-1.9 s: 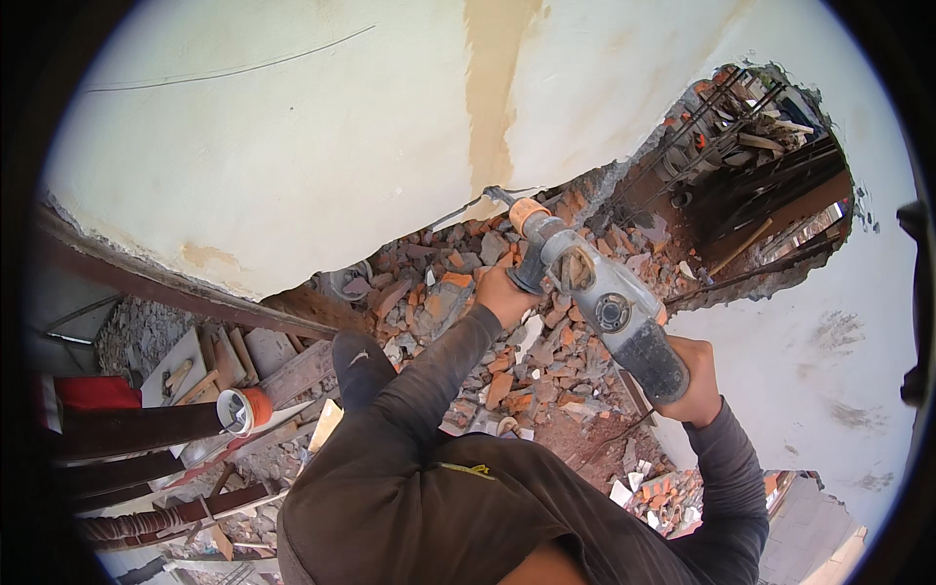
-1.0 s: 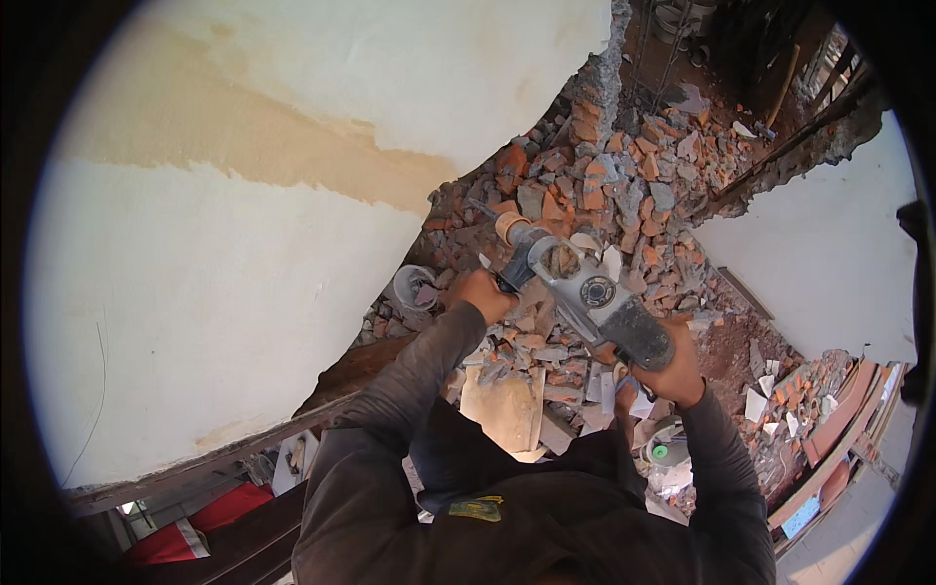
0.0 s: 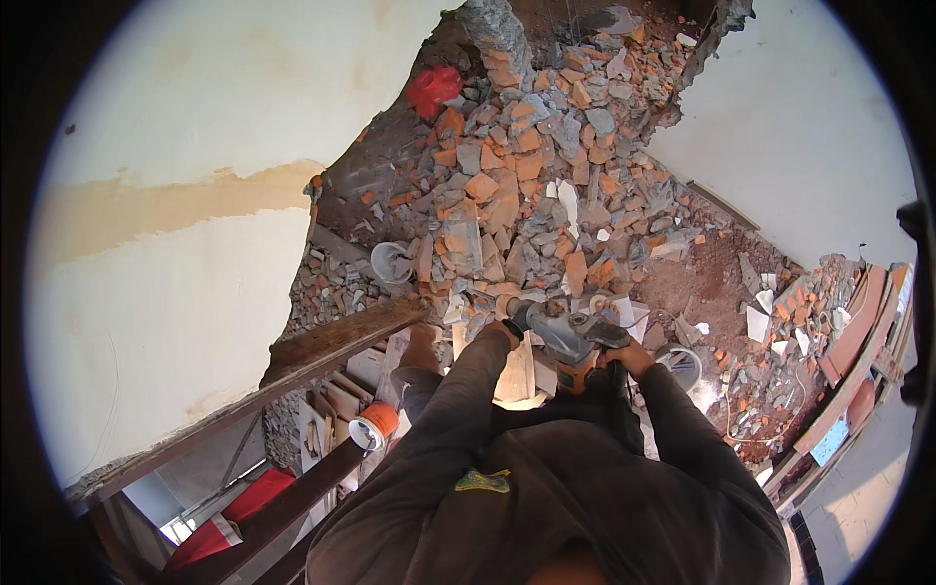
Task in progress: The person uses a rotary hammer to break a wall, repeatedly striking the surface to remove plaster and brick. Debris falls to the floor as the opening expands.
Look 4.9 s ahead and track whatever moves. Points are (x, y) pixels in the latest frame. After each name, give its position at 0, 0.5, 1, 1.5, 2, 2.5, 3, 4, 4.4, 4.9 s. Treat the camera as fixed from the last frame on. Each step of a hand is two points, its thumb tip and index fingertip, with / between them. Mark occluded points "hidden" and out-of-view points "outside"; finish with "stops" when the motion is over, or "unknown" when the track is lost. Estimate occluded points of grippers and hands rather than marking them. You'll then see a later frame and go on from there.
gray and orange rotary hammer: (565, 338) (578, 325) (572, 323) (575, 328) (536, 323) (458, 339) (444, 313) (442, 336) (448, 330) (422, 338)
left hand: (517, 345)/(504, 344) (529, 337)/(518, 340) (542, 338)/(537, 346) (552, 347)/(543, 354) (511, 338)/(500, 344) (410, 317)/(399, 316) (405, 300)/(396, 299) (395, 325)/(385, 318) (404, 315)/(396, 308) (387, 321)/(376, 314)
right hand: (605, 359)/(597, 347) (622, 362)/(618, 346) (608, 375)/(602, 350) (603, 337)/(607, 337) (593, 403)/(587, 374) (551, 462)/(537, 445) (529, 441)/(520, 425) (530, 443)/(522, 423) (533, 441)/(524, 423) (514, 454)/(504, 435)

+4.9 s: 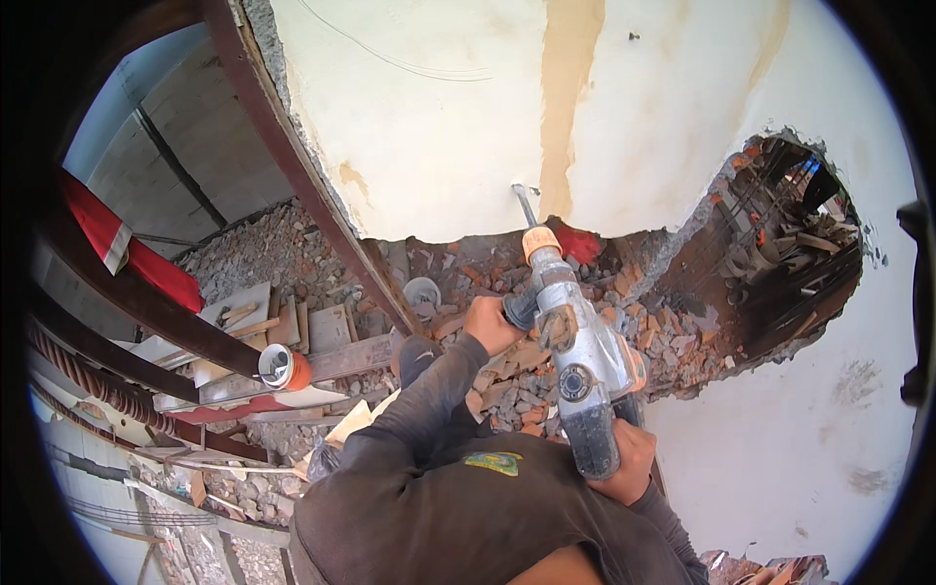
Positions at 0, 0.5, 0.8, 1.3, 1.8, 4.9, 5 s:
gray and orange rotary hammer: (576, 351) (575, 351) (579, 354) (581, 354) (586, 348) (617, 323) (617, 324)
left hand: (530, 325)/(520, 315) (529, 330)/(520, 320) (531, 323)/(521, 312) (535, 326)/(525, 317) (543, 323)/(531, 313) (564, 322)/(556, 296) (563, 320)/(555, 299)
right hand: (577, 454)/(593, 433) (576, 450)/(595, 439) (580, 453)/(597, 433) (585, 450)/(603, 431) (600, 442)/(617, 423) (647, 431)/(657, 393) (647, 431)/(657, 393)

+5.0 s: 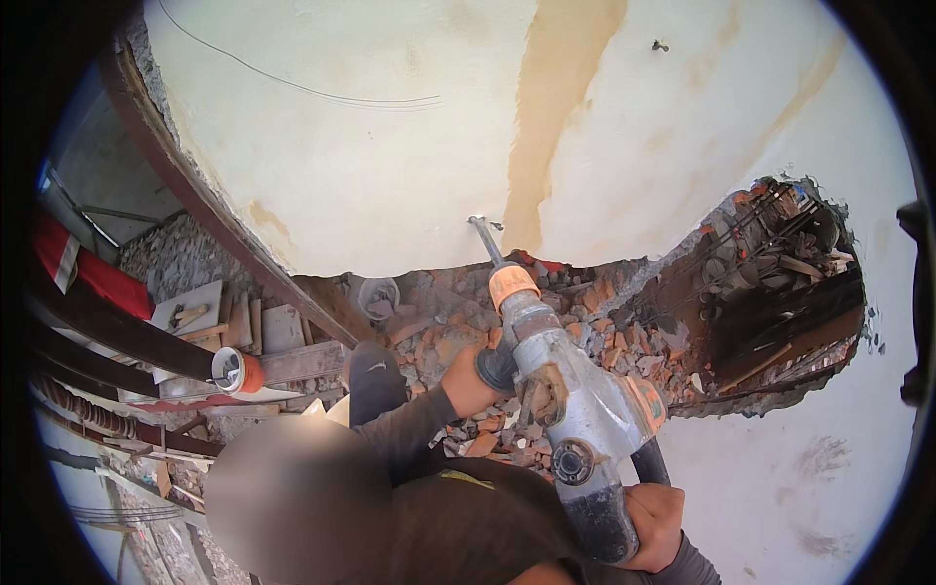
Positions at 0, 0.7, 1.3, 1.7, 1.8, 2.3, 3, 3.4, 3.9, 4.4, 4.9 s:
gray and orange rotary hammer: (575, 412) (572, 414) (570, 413) (567, 416) (568, 413) (558, 420) (567, 407) (569, 405) (594, 395) (555, 475) (497, 466)
left hand: (515, 391)/(509, 361) (514, 390)/(511, 375) (513, 381)/(506, 370) (514, 385)/(507, 371) (514, 386)/(507, 371) (508, 384)/(503, 368) (496, 387)/(485, 374) (483, 375)/(466, 364) (492, 387)/(476, 376) (467, 461)/(452, 450) (413, 444)/(400, 429)
right hand: (588, 540)/(606, 506) (588, 542)/(606, 507) (584, 542)/(605, 506) (582, 543)/(601, 506) (583, 544)/(603, 509) (575, 523)/(590, 495) (575, 508)/(585, 482) (574, 509)/(584, 488) (607, 497)/(631, 469) (573, 577)/(586, 555) (526, 579)/(538, 544)

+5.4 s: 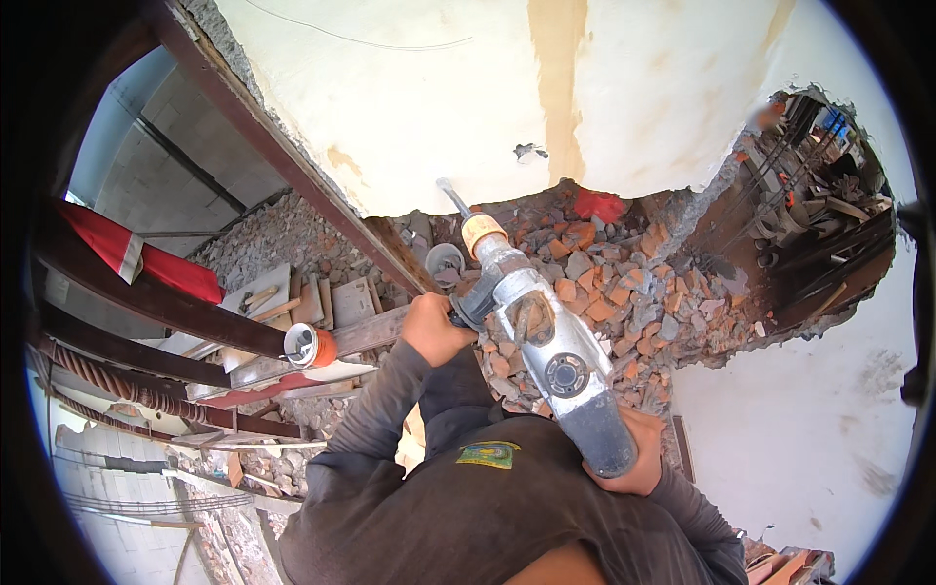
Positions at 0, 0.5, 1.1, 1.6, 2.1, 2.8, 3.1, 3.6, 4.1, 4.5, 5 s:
gray and orange rotary hammer: (550, 347) (534, 345) (532, 339) (530, 337) (527, 339) (509, 334) (502, 327) (501, 274) (558, 356) (588, 363) (580, 333)
left hand: (474, 330)/(464, 318) (475, 326)/(462, 310) (477, 319)/(461, 314) (478, 318)/(463, 312) (477, 318)/(463, 310) (462, 310)/(448, 301) (452, 298)/(438, 291) (452, 287)/(438, 286) (491, 339)/(476, 330) (503, 343)/(484, 332) (507, 310)/(489, 299)
right hand: (584, 460)/(588, 420) (570, 465)/(572, 420) (573, 452)/(579, 416) (575, 444)/(579, 406) (572, 445)/(579, 414) (540, 440)/(550, 413) (521, 436)/(535, 413) (524, 352)/(532, 329) (567, 457)/(580, 425) (595, 484)/(609, 447) (593, 456)/(605, 417)

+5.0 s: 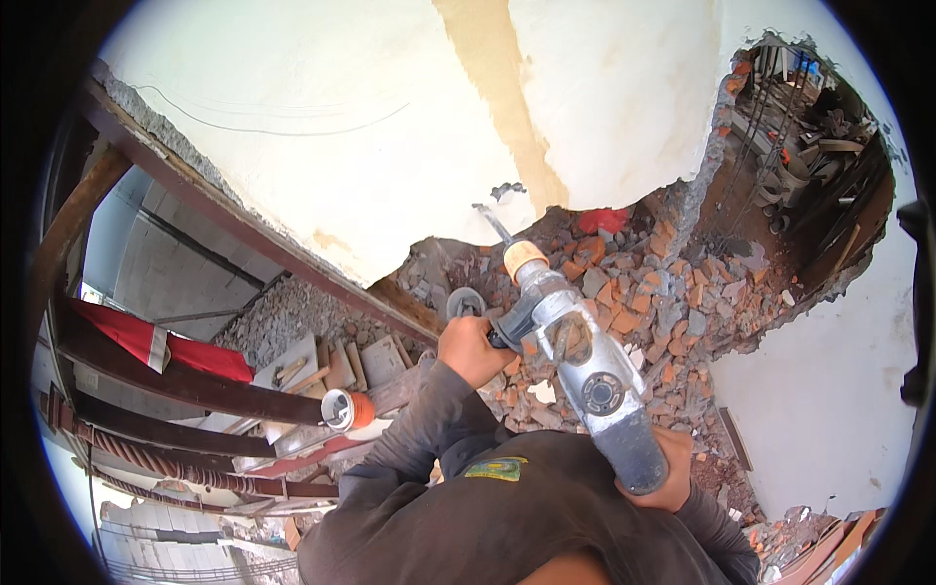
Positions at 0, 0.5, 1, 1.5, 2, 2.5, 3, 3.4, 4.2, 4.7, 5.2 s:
gray and orange rotary hammer: (586, 363) (576, 364) (579, 360) (573, 362) (573, 357) (572, 353) (573, 347) (576, 348) (565, 339) (568, 334) (577, 325)
left hand: (513, 354)/(495, 345) (510, 346)/(493, 337) (513, 347)/(496, 337) (515, 343)/(498, 333) (515, 337)/(503, 328) (521, 332)/(511, 323) (521, 333)/(509, 320) (523, 334)/(513, 324) (513, 328)/(505, 322) (508, 328)/(500, 318) (516, 321)/(505, 311)
right hand: (616, 482)/(623, 443) (608, 472)/(615, 436) (609, 476)/(616, 431) (604, 472)/(609, 429) (608, 456)/(615, 422) (612, 455)/(621, 421) (610, 451)/(617, 415) (614, 452)/(619, 418) (601, 453)/(603, 411) (597, 440)/(603, 402) (611, 413)/(612, 384)

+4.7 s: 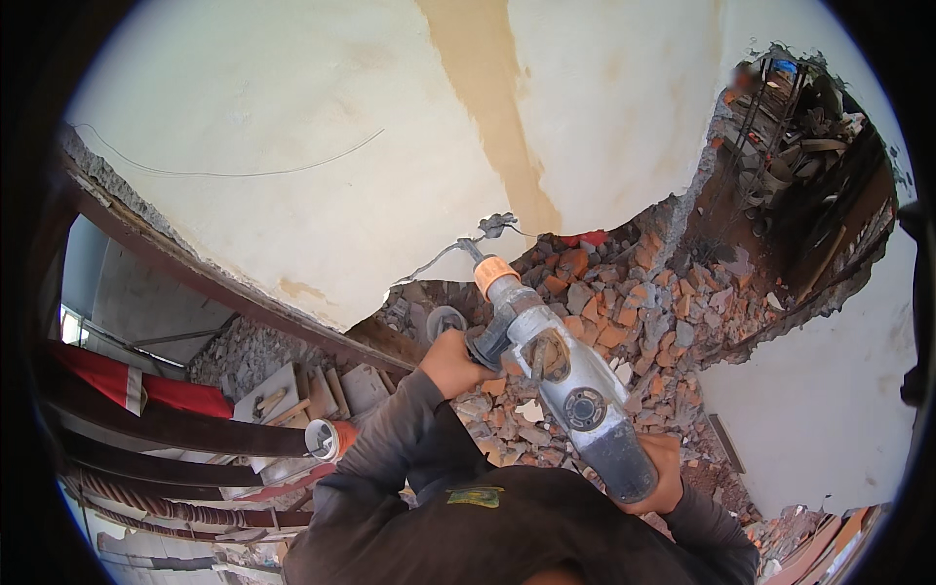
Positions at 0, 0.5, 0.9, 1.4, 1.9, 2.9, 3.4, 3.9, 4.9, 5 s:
gray and orange rotary hammer: (567, 382) (575, 366) (576, 364) (560, 355) (558, 359) (551, 364) (557, 374) (587, 469) (608, 473) (607, 472)
left hand: (501, 373)/(492, 362) (508, 360)/(494, 350) (496, 363)/(481, 355) (493, 357)/(475, 351) (483, 359)/(474, 343) (489, 351)/(478, 339) (493, 372)/(481, 366) (545, 463)/(535, 458) (553, 462)/(543, 453) (560, 460)/(548, 453)
right hand: (604, 493)/(609, 454) (614, 459)/(615, 429) (612, 461)/(615, 433) (604, 458)/(605, 426) (596, 460)/(598, 428) (577, 445)/(578, 420) (591, 454)/(595, 429) (617, 497)/(615, 490) (631, 506)/(634, 494) (632, 505)/(637, 493)

